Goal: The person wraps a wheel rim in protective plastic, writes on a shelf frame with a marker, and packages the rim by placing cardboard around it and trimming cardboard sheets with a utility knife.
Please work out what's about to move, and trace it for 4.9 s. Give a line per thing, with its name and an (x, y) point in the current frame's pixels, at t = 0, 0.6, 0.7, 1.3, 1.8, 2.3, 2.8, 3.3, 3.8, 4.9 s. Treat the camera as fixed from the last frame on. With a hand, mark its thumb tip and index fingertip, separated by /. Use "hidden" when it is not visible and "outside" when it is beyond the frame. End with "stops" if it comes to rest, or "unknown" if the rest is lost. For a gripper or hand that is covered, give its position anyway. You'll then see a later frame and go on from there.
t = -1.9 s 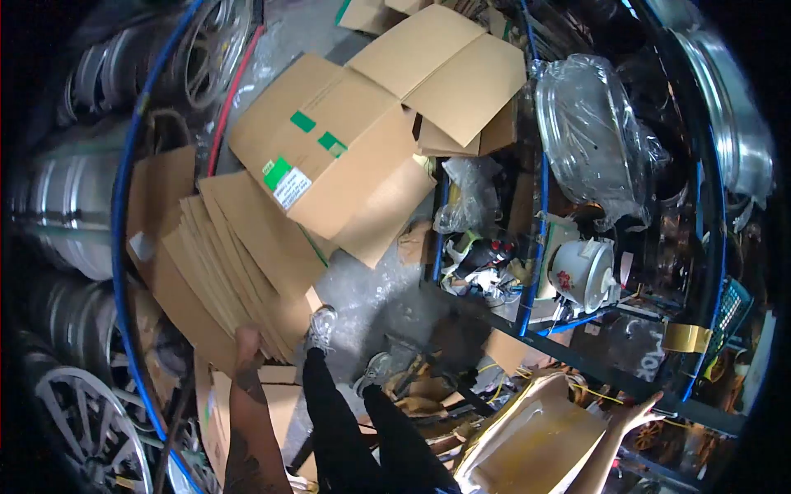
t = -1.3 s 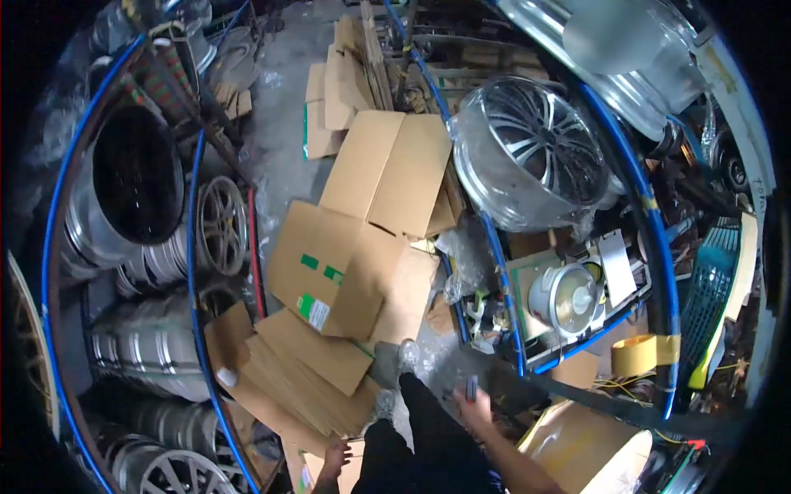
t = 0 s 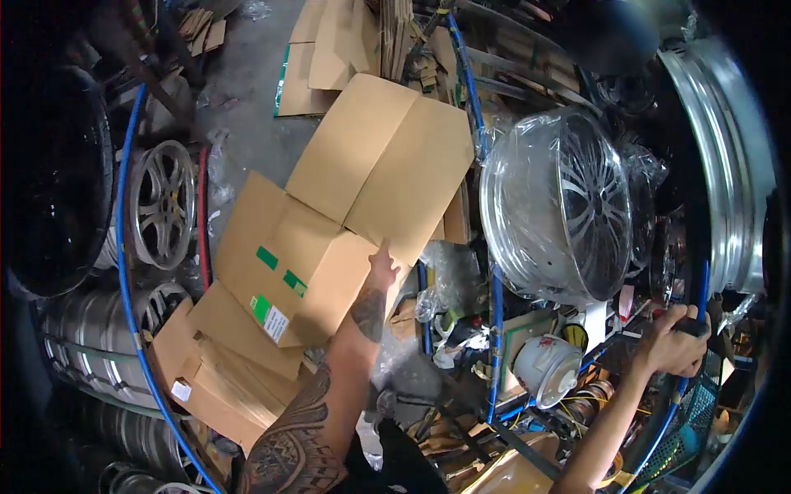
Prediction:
open cardboard box with green tape: (336, 222) (288, 206) (249, 197) (152, 173) (183, 212) (221, 168) outside (251, 58) stops
red and black utility knife: (692, 327) (683, 325) (683, 321) (676, 317) hidden hidden hidden (710, 315) (443, 80) (501, 106)
left hand: (383, 238)/(383, 246) (216, 197)/(222, 181) (141, 191)/(146, 177) unknown
right hand: (684, 301)/(693, 307) (680, 303)/(690, 306) (681, 302)/(690, 304) (673, 308)/(687, 310) (684, 312)/(689, 312) (689, 300)/(683, 308) (707, 288)/(693, 309) (709, 278)/(698, 286) (429, 78)/(441, 84) (491, 104)/(503, 109)

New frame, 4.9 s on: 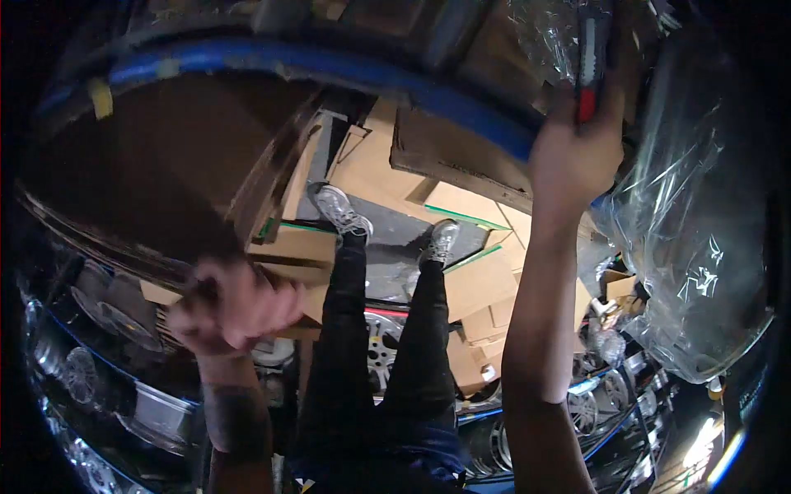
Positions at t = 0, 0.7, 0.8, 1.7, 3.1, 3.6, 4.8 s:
red and black utility knife: (590, 68) (564, 60) (565, 59) (584, 76) (501, 428) (561, 452) (618, 425)
flat cardboard sheet: hidden hidden hidden (377, 179) (538, 424) (583, 442) (643, 412)
flat cardboard sheet: hidden hidden hidden hidden (569, 427) (632, 420) hidden
left hand: (207, 308)/(233, 321) (387, 117)/(370, 106) (380, 125)/(365, 113) (372, 224)/(363, 201) (485, 472)/(489, 459) (574, 451)/(579, 433) (653, 411)/(651, 405)
right hand: (567, 90)/(598, 70) (557, 89)/(579, 71) (559, 88)/(582, 68) (568, 91)/(595, 78) (524, 419)/(521, 416) (560, 451)/(558, 449) (623, 422)/(619, 420)

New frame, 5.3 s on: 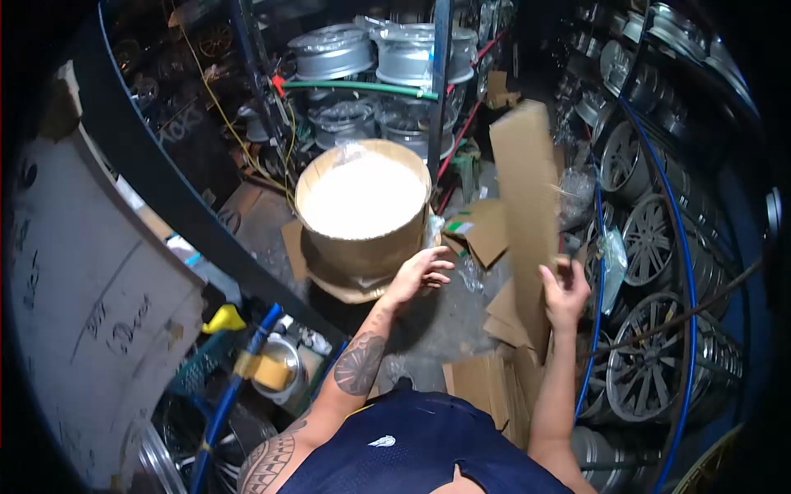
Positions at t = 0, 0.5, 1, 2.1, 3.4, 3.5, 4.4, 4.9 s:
red and black utility knife: (562, 263) (388, 218) (391, 166) (417, 165) (427, 137) (461, 106) (471, 162) (404, 124)
flat cardboard sheet: (529, 216) (363, 197) (367, 204) (376, 144) (426, 113) (451, 114) hidden hidden
flat cardboard sheet: hidden hidden hidden (372, 212) (378, 189) (383, 190) (387, 175) (373, 156)
left hand: (428, 253)/(442, 251) (351, 257)/(361, 256) (348, 228)/(353, 233) (335, 238)/(350, 231) (380, 225)/(397, 233) (381, 229)/(396, 236) (313, 194)/(302, 201) (322, 204)/(313, 218)
right hand: (545, 268)/(553, 264) (404, 224)/(394, 214) (404, 167)/(405, 163) (438, 159)/(431, 154) (424, 112)/(424, 119) (450, 106)/(454, 115) (464, 167)/(463, 175) (408, 128)/(406, 121)

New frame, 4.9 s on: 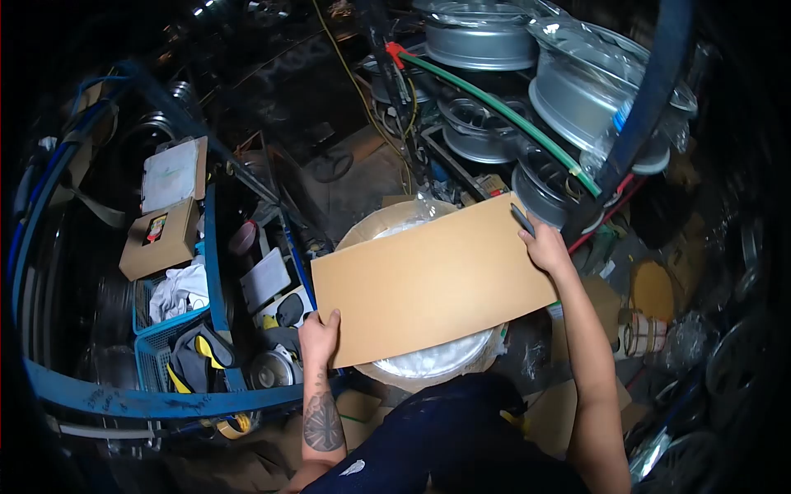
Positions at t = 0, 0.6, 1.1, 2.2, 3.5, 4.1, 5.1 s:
red and black utility knife: (523, 221) (507, 205) (514, 212) (517, 227) (487, 190) hidden (495, 200)
flat cardboard sheet: (430, 279) (429, 260) (430, 258) (435, 266) (417, 270) (439, 273) (426, 280)
left hand: (336, 312)/(325, 314) (341, 285)/(325, 298) (341, 284)/(323, 295) (342, 291)/(323, 306) (469, 192)/(462, 198) (472, 193)/(459, 200) (486, 200)/(476, 207)
right hand: (524, 233)/(530, 213) (516, 216)/(519, 194) (504, 216)/(498, 213) (513, 227)/(514, 217) (491, 200)/(491, 196) (564, 327)/(549, 302) (507, 205)/(505, 205)

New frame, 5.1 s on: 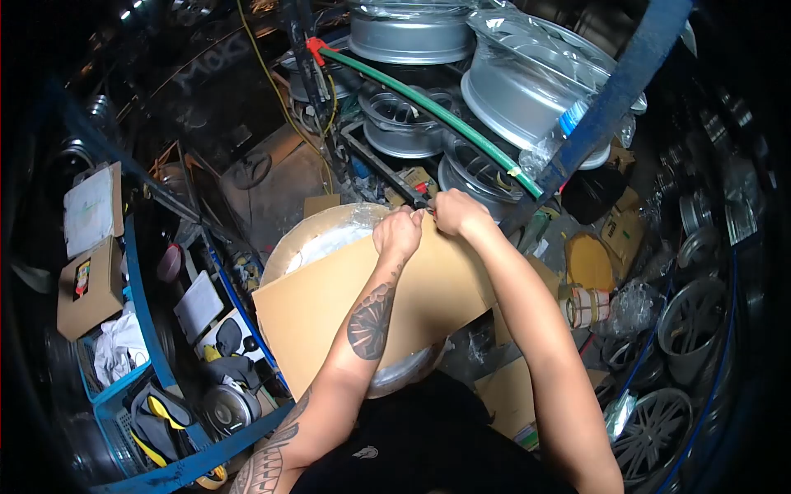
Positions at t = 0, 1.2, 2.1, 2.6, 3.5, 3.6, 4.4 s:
red and black utility knife: (429, 210) (458, 221) (459, 227) (464, 243) (481, 268) (493, 293) (499, 273)
flat cardboard sheet: (365, 303) (381, 298) (383, 304) (384, 303) (386, 291) (389, 290) (377, 299)
left hand: (419, 210)/(408, 216) (419, 211)/(405, 215) (423, 218)/(408, 200) (427, 210)/(436, 210) (423, 214)/(446, 204) (424, 213)/(447, 205) (364, 257)/(368, 242)
right hand: (443, 215)/(440, 214) (464, 229)/(458, 214) (462, 231)/(456, 215) (469, 255)/(464, 239) (493, 279)/(490, 283) (508, 311)/(506, 311) (505, 287)/(504, 290)

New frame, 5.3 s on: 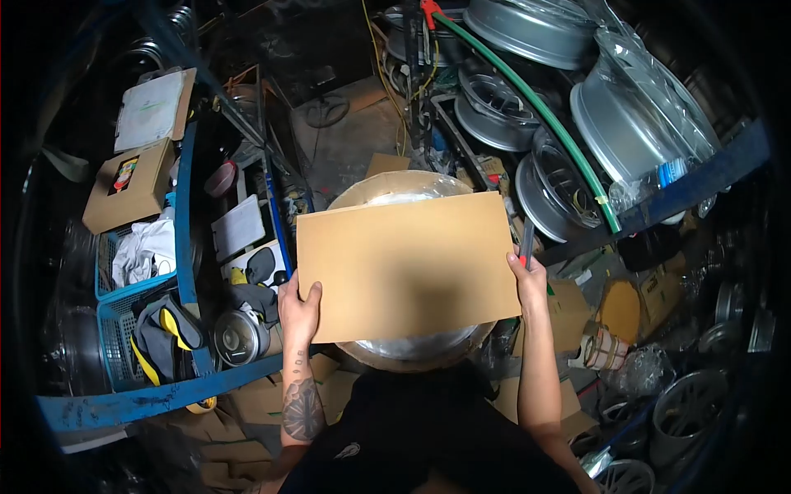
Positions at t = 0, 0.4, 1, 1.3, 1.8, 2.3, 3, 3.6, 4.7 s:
red and black utility knife: (526, 243) (534, 247) (522, 250) (515, 250) (654, 320) (660, 376) (622, 253) (620, 222) (522, 286)
flat cardboard sheet: (408, 268) (410, 266) (413, 267) (412, 268) (521, 219) (621, 260) (565, 271) (558, 250) (558, 248)
flat cardboard sheet: hidden hidden hidden hidden (364, 287) (422, 272) (356, 257) (375, 283) (369, 280)
left hand: (317, 286)/(301, 270) (318, 275)/(303, 270) (317, 262)/(300, 274) (324, 273)/(308, 271) (314, 236)/(308, 217) (401, 212)/(397, 199) (294, 242)/(291, 250) (321, 291)/(301, 276) (327, 249)/(299, 227)
right hand: (510, 255)/(508, 249) (512, 253)/(506, 248) (510, 256)/(511, 262) (512, 260)/(517, 256) (634, 303)/(637, 290) (654, 348)/(665, 338) (615, 262)/(626, 243) (613, 232)/(619, 222) (548, 301)/(537, 276)

